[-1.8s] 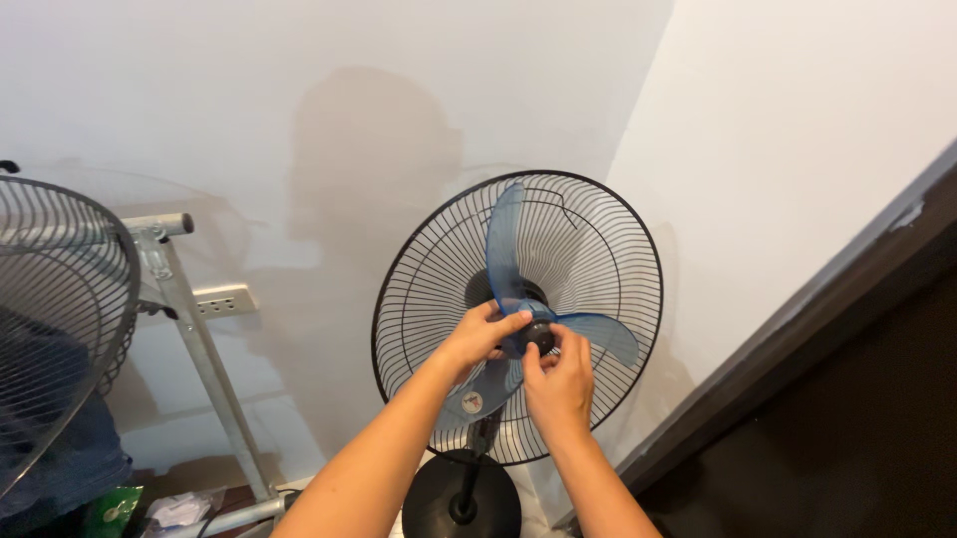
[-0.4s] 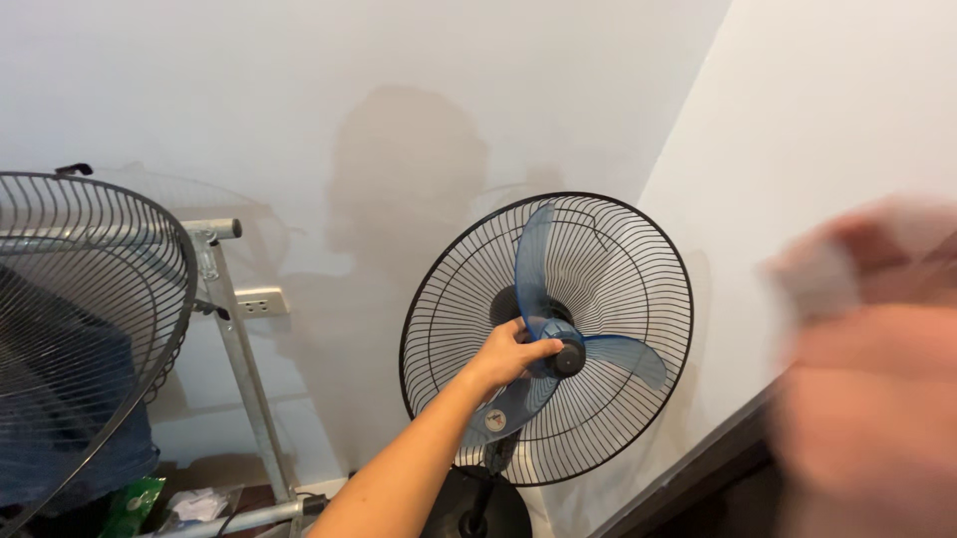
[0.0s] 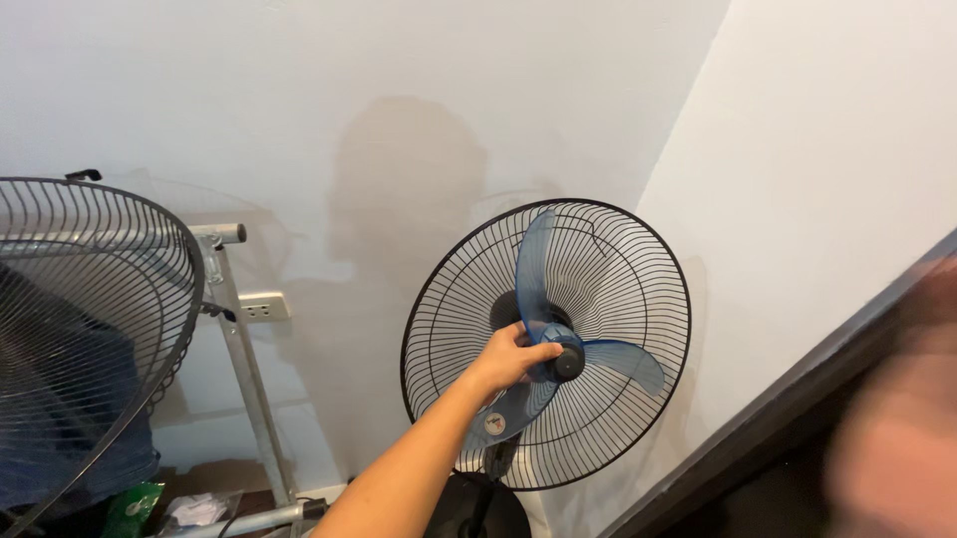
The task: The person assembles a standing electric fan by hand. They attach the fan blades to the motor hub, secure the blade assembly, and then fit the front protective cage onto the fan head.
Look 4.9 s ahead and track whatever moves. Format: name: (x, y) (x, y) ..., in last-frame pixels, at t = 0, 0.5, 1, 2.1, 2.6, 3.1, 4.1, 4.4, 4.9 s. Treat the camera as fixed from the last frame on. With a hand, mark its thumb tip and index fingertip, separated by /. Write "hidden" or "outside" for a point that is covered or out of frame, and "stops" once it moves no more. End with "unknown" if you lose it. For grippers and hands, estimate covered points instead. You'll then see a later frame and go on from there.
left hand: (558, 350)/(549, 335) (555, 350)/(550, 336) (545, 333)/(546, 333) stops
right hand: (793, 309)/(795, 303) (551, 386)/(569, 357) (570, 355)/(576, 381) (570, 349)/(584, 368) (553, 358)/(579, 383) (554, 371)/(580, 349) (555, 366)/(585, 359) (560, 367)/(581, 349) (560, 372)/(566, 345)

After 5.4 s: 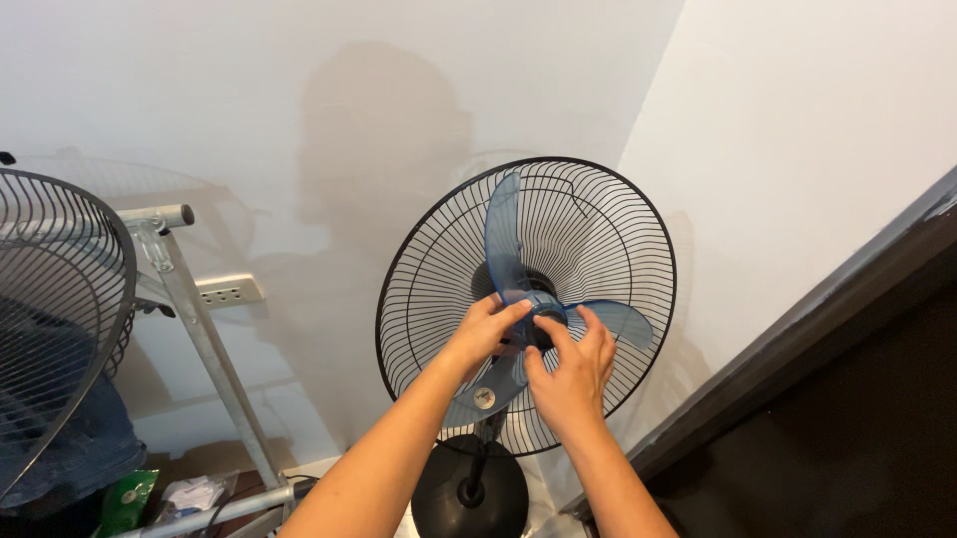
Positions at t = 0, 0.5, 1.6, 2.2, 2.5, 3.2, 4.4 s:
right hand: (530, 353)/(540, 320) (543, 370)/(563, 340) (536, 331)/(563, 331) (539, 327)/(566, 331) (533, 337)/(570, 327) (536, 326)/(563, 327) (533, 326)/(568, 325)

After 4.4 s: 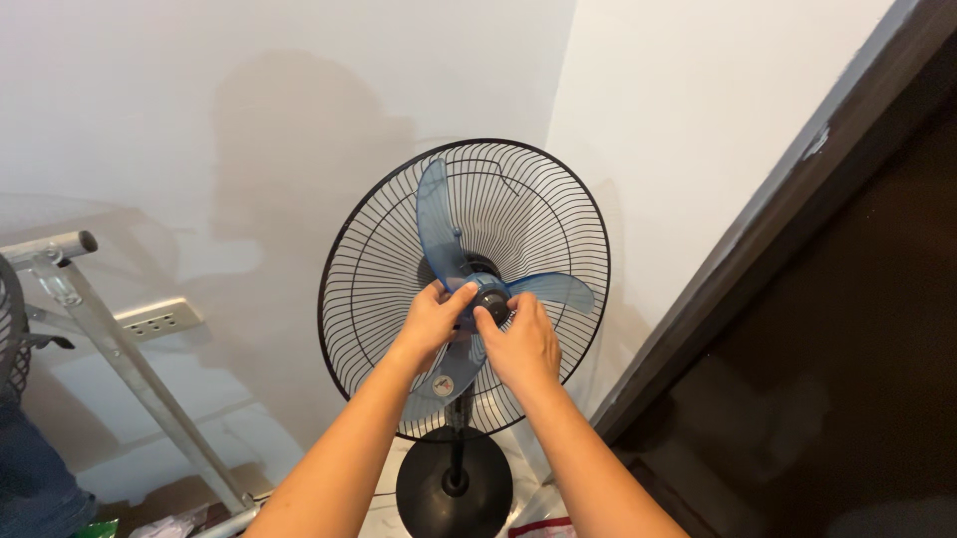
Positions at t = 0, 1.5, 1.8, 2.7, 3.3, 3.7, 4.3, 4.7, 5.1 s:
right hand: (479, 311)/(515, 305) (486, 303)/(517, 308) (490, 301)/(511, 324) (480, 311)/(515, 306) (479, 309)/(503, 303) (479, 311)/(502, 302) (484, 308)/(506, 296) (486, 311)/(505, 298) (489, 300)/(515, 300)

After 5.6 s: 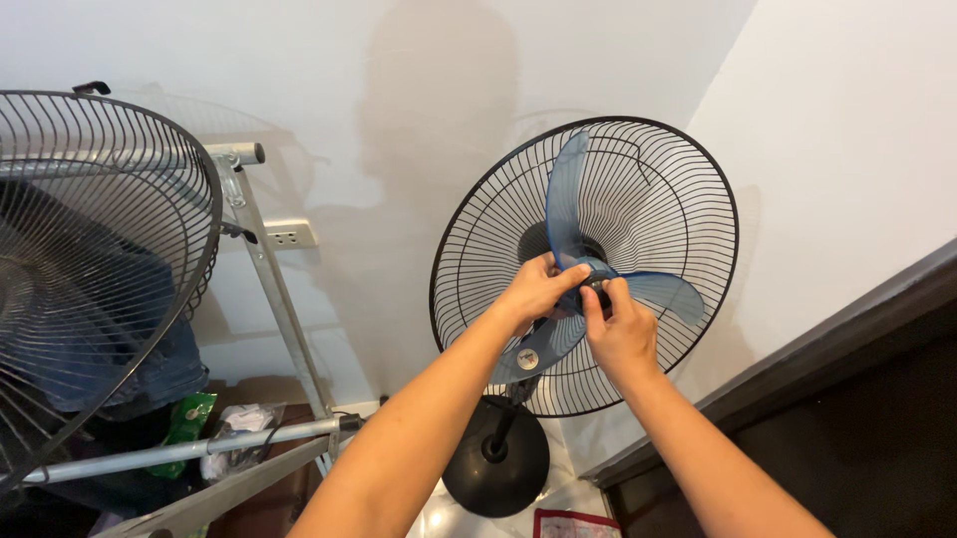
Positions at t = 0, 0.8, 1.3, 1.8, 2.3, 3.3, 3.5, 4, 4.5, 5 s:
front fan grille with blue center badge: (45, 284) (45, 284) outside outside (506, 175) (625, 340) (622, 345) (608, 335) (604, 319) (599, 316)
left hand: (585, 270)/(584, 270) (512, 289)/(500, 273) (419, 309)/(411, 292) (412, 314)/(396, 293) (482, 219)/(489, 219) (388, 286)/(390, 287) (442, 242)/(447, 248) (459, 208)/(455, 227) (463, 198)/(445, 208) (463, 194)/(451, 202)
right hand: (585, 291)/(604, 289) (286, 311)/(267, 261) (133, 415)/(74, 387) (153, 457)/(142, 422) (755, 172)/(870, 41) (730, 170)/(724, 194) (693, 178)/(692, 204) (679, 181)/(676, 197) (664, 171)/(660, 182) (662, 169)/(658, 181)

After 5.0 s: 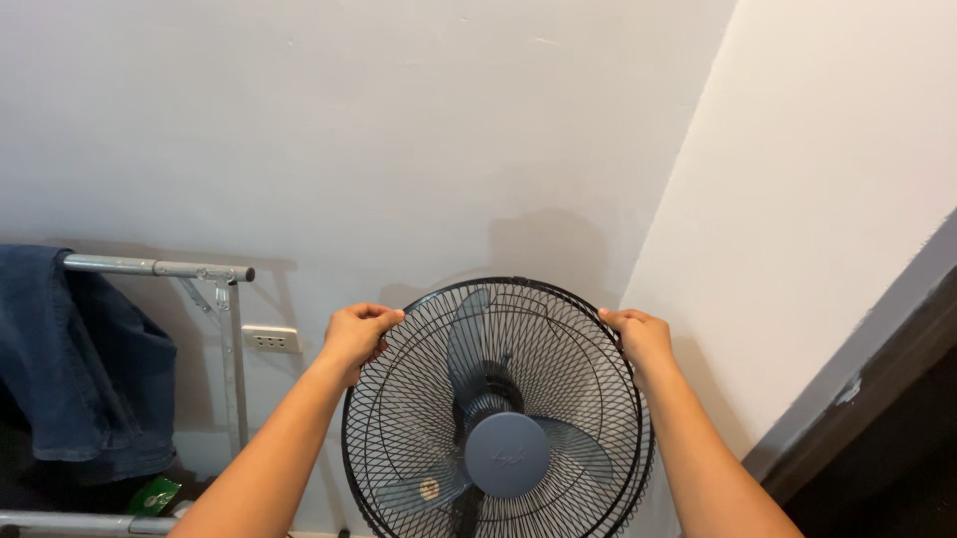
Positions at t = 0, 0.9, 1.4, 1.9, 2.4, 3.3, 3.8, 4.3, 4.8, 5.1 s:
front fan grille with blue center badge: (505, 451) (506, 455) (506, 455) (512, 451) (514, 439) (508, 418) (506, 419) (505, 425) (506, 419) (500, 416)
left hand: (402, 315)/(394, 320) (403, 318)/(397, 319) (402, 314)/(393, 325) (377, 335)/(372, 332) (358, 372)/(358, 351) (361, 352)/(356, 339) (360, 350)/(356, 338) (348, 364)/(347, 346) (352, 351)/(355, 359) (357, 336)/(347, 340)
right hand: (600, 312)/(599, 322) (603, 316)/(605, 324) (605, 314)/(605, 319) (641, 335)/(643, 344) (655, 370)/(671, 364) (639, 360)/(657, 356) (638, 361)/(648, 354) (639, 363)/(646, 357) (641, 360)/(646, 357) (637, 381)/(653, 368)

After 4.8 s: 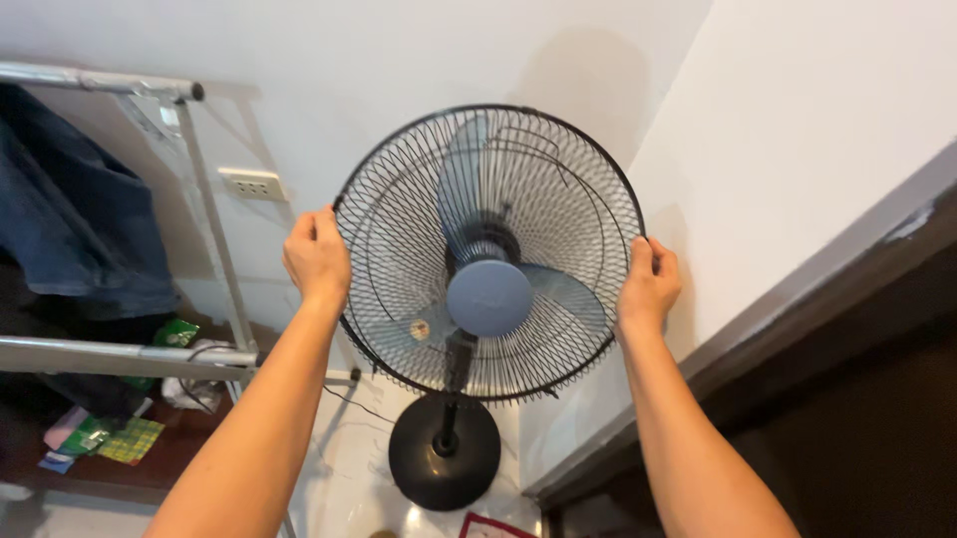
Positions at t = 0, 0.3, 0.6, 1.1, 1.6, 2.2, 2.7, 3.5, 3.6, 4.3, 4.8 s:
front fan grille with blue center badge: (489, 296) (483, 293) (485, 284) (496, 280) (499, 280) (504, 282) (506, 282) (523, 268) (522, 268) (507, 275) (491, 278)
left hand: (324, 211)/(329, 223) (329, 194)/(319, 201) (373, 136)/(343, 124) (441, 128)/(413, 116) (441, 130)/(403, 103) (441, 129)/(417, 124) (441, 126)/(415, 116) (337, 296)/(372, 293) (343, 306)/(381, 300) (342, 306)/(395, 291) (313, 240)/(340, 235)
right hand: (637, 241)/(643, 240) (630, 262)/(647, 253) (597, 380)/(617, 386) (553, 369)/(546, 372) (555, 369)/(563, 378) (567, 368)/(564, 365) (561, 359)/(560, 371) (677, 256)/(676, 255) (673, 244)/(662, 242) (652, 249)/(644, 252) (636, 245)/(622, 250)

